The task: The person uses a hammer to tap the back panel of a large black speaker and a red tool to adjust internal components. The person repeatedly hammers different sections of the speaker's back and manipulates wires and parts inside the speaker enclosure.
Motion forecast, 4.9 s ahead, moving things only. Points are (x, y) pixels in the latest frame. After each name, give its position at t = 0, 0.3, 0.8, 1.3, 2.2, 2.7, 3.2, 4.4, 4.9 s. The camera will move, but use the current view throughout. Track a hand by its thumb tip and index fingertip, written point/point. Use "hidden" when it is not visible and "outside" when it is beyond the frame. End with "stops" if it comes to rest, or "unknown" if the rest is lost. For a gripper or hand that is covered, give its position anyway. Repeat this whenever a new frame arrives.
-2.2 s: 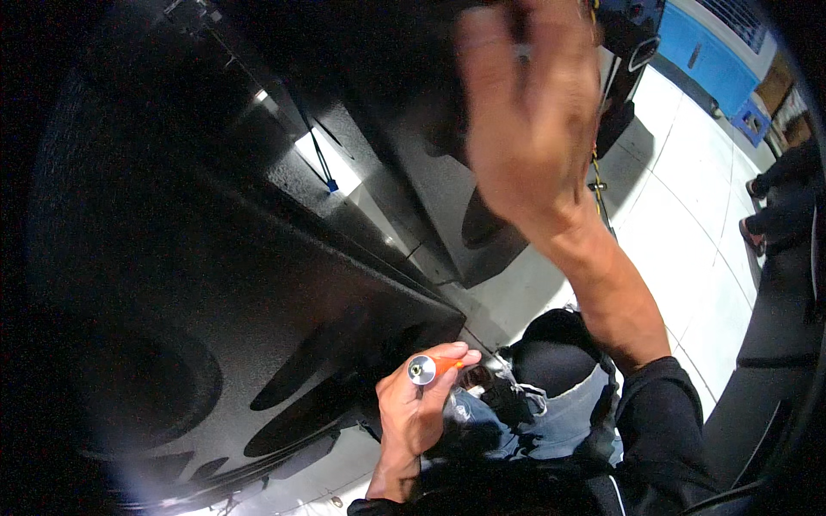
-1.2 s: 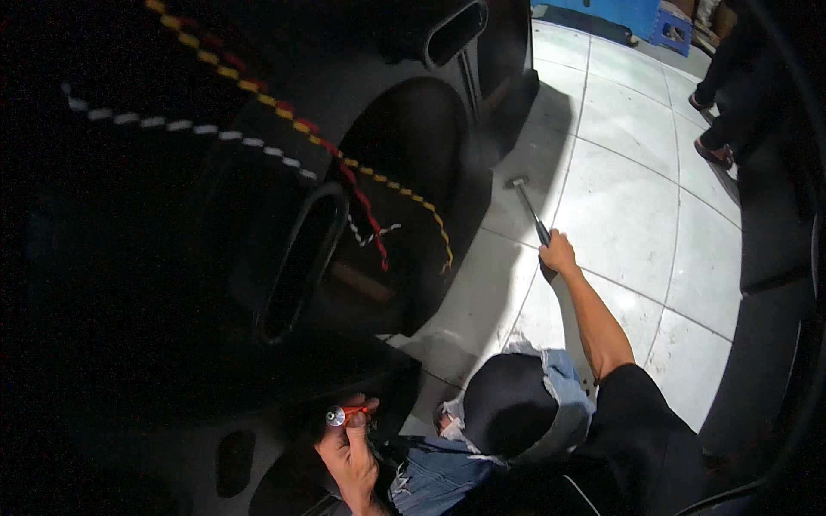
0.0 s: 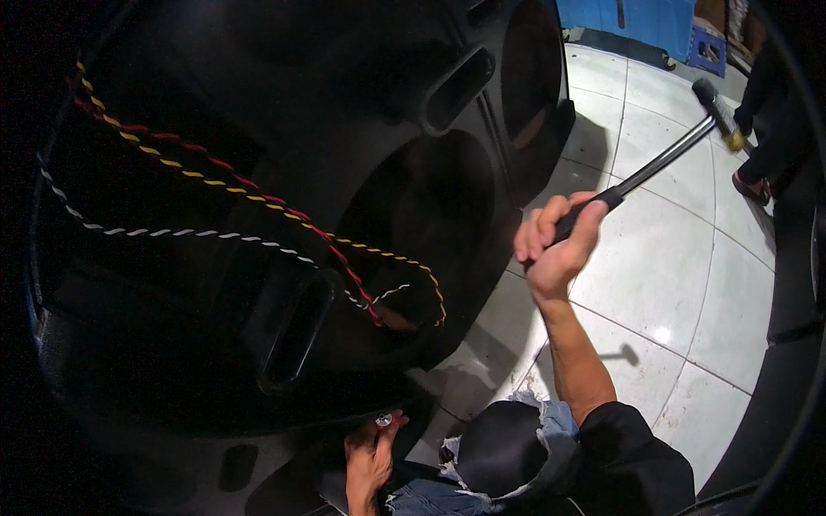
mallet with black and yellow head: (649, 169) (607, 137) (636, 218) (629, 175) (510, 124) (494, 190) (593, 209) (613, 186) (610, 210)
right hand: (579, 206)/(549, 216) (571, 194)/(534, 227) (570, 271)/(532, 272) (556, 208)/(536, 220) (527, 162)/(512, 191) (486, 254)/(474, 275) (543, 265)/(507, 267) (570, 231)/(527, 239) (565, 252)/(527, 261)

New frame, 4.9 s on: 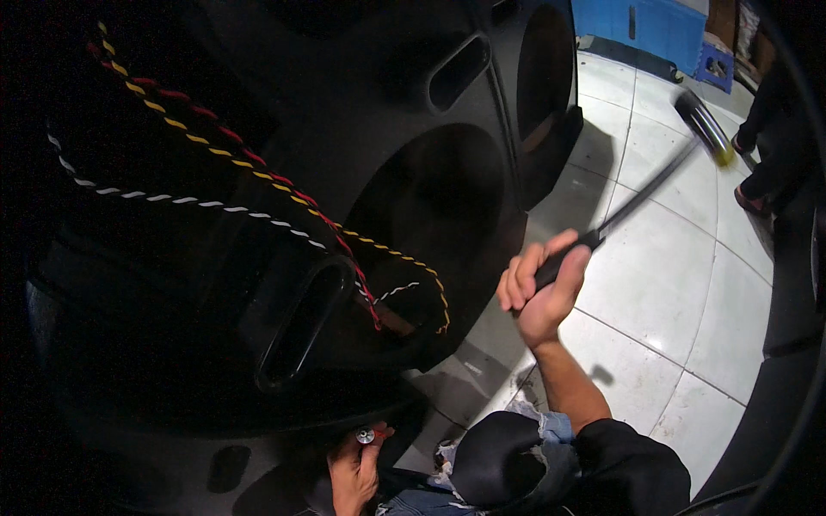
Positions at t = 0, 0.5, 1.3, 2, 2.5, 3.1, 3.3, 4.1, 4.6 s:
mallet with black and yellow head: (632, 206) (577, 136) (556, 117) (621, 172) (555, 198) (534, 123) (597, 200) (602, 188) (534, 115)
right hand: (582, 251)/(538, 260) (549, 173)/(523, 195) (527, 160)/(507, 188) (566, 212)/(524, 234) (513, 264)/(494, 280) (527, 173)/(508, 209) (543, 251)/(507, 273) (543, 235)/(512, 254) (509, 173)/(494, 190)

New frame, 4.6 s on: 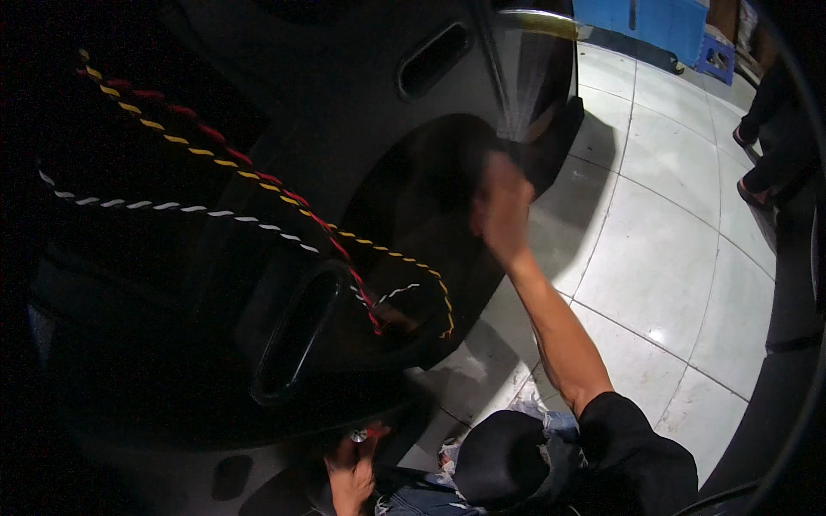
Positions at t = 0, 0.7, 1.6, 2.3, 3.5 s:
mallet with black and yellow head: (520, 107) (545, 147) (470, 167) (510, 288) (499, 383)
orange-red glue tube: (365, 435) (367, 440) (370, 438) outside outside
left hand: (370, 438)/(376, 428) (375, 439)/(377, 431) (377, 439)/(380, 430) outside/(330, 504) (339, 515)/(344, 509)
right hand: (496, 167)/(483, 186) (511, 211)/(487, 235) (469, 230)/(459, 257) (490, 362)/(470, 358) (463, 427)/(459, 431)

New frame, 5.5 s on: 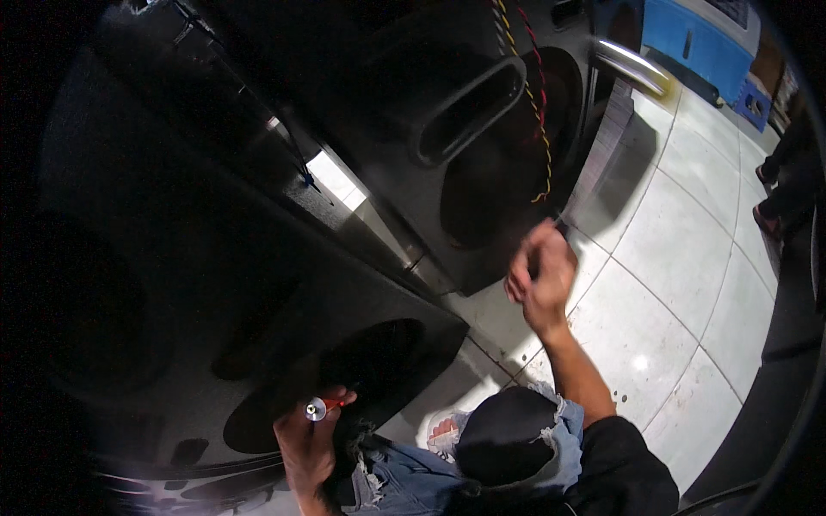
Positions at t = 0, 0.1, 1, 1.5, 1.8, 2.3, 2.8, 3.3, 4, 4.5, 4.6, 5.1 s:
mallet with black and yellow head: (595, 165) (658, 252) (540, 169) (495, 199) (642, 212) (481, 226) (527, 137) (460, 225) (632, 305) (529, 135) (532, 120) (492, 212)
orange-red glue tube: (325, 405) (319, 408) (312, 401) (313, 411) (312, 402) (314, 398) (311, 398) (306, 404) stops
left hand: (327, 402)/(338, 393) (327, 403)/(334, 395) (322, 396)/(327, 387) (321, 406)/(325, 397) (322, 400)/(325, 390) (323, 396)/(327, 387) (319, 397)/(324, 387) (315, 399)/(318, 389) (310, 408)/(314, 399) (312, 402)/(315, 393) stops
right hand: (552, 233)/(526, 262) (587, 295)/(547, 288) (513, 230)/(502, 247) (482, 269)/(484, 271) (577, 245)/(545, 240) (487, 293)/(488, 281) (512, 196)/(499, 218) (458, 276)/(468, 277) (550, 333)/(521, 303) (525, 201)/(513, 209) (520, 178)/(507, 210) (478, 266)/(477, 269)

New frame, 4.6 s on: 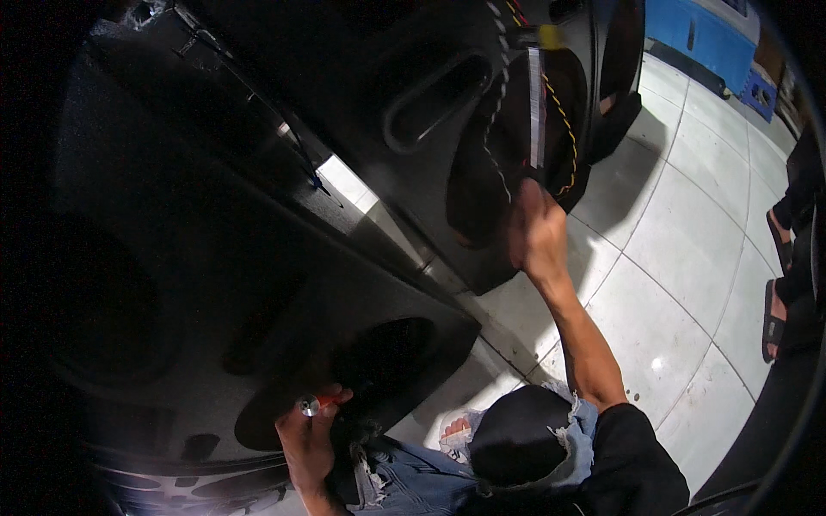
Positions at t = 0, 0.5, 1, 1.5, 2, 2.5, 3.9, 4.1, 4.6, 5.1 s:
mallet with black and yellow head: (537, 125) (501, 216) (614, 195) (646, 255) (629, 276) (655, 242) (596, 263) (475, 198) (545, 142) (477, 194)
orange-red glue tube: (319, 404) (319, 406) (313, 409) (307, 409) (312, 402) (307, 404) (310, 399) (308, 401) stops
right hand: (528, 183)/(516, 214) (489, 269)/(488, 272) (560, 239)/(532, 267) (557, 274)/(526, 281) (550, 307)/(520, 294) (561, 263)/(534, 254) (500, 286)/(483, 273) (472, 251)/(473, 241) (527, 201)/(507, 230) (471, 265)/(474, 256)

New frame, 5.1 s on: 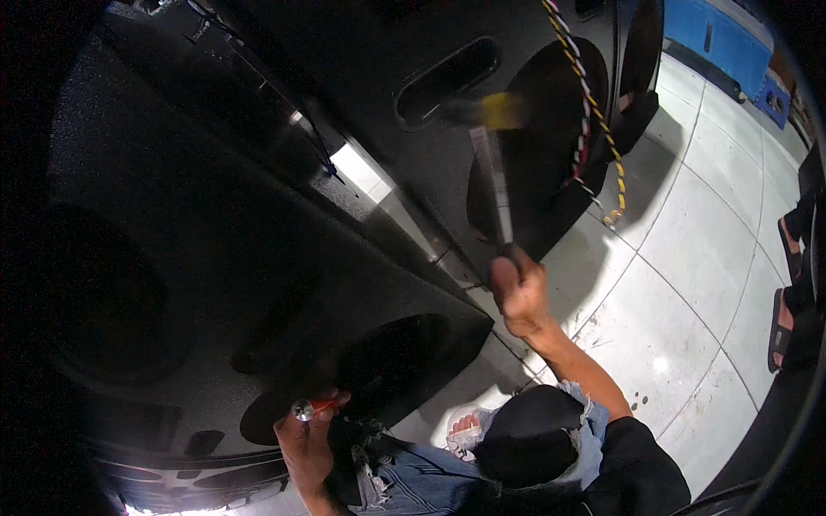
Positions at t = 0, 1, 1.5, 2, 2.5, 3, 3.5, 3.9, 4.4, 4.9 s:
mallet with black and yellow head: (498, 196) (485, 200) (517, 140) (557, 159) (556, 127) (475, 186) (579, 218) (545, 292) (471, 392) (468, 404)
orange-red glue tube: (314, 408) (320, 406) (318, 405) (316, 406) (316, 407) (320, 403) (325, 403) (315, 472) (321, 478) (356, 418)
left hand: (326, 407)/(332, 398) (330, 397)/(334, 388) (330, 400)/(333, 391) (325, 403)/(330, 395) (326, 402)/(330, 393) (331, 398)/(338, 392) (338, 392)/(344, 384) (320, 474)/(327, 464) (327, 483)/(340, 476) (356, 435)/(373, 417)
right hand: (491, 270)/(494, 260) (485, 253)/(485, 247) (516, 192)/(513, 207) (526, 218)/(522, 222) (536, 179)/(530, 199) (472, 244)/(473, 239) (503, 258)/(505, 243) (519, 329)/(509, 337) (496, 406)/(510, 398) (486, 407)/(493, 384)

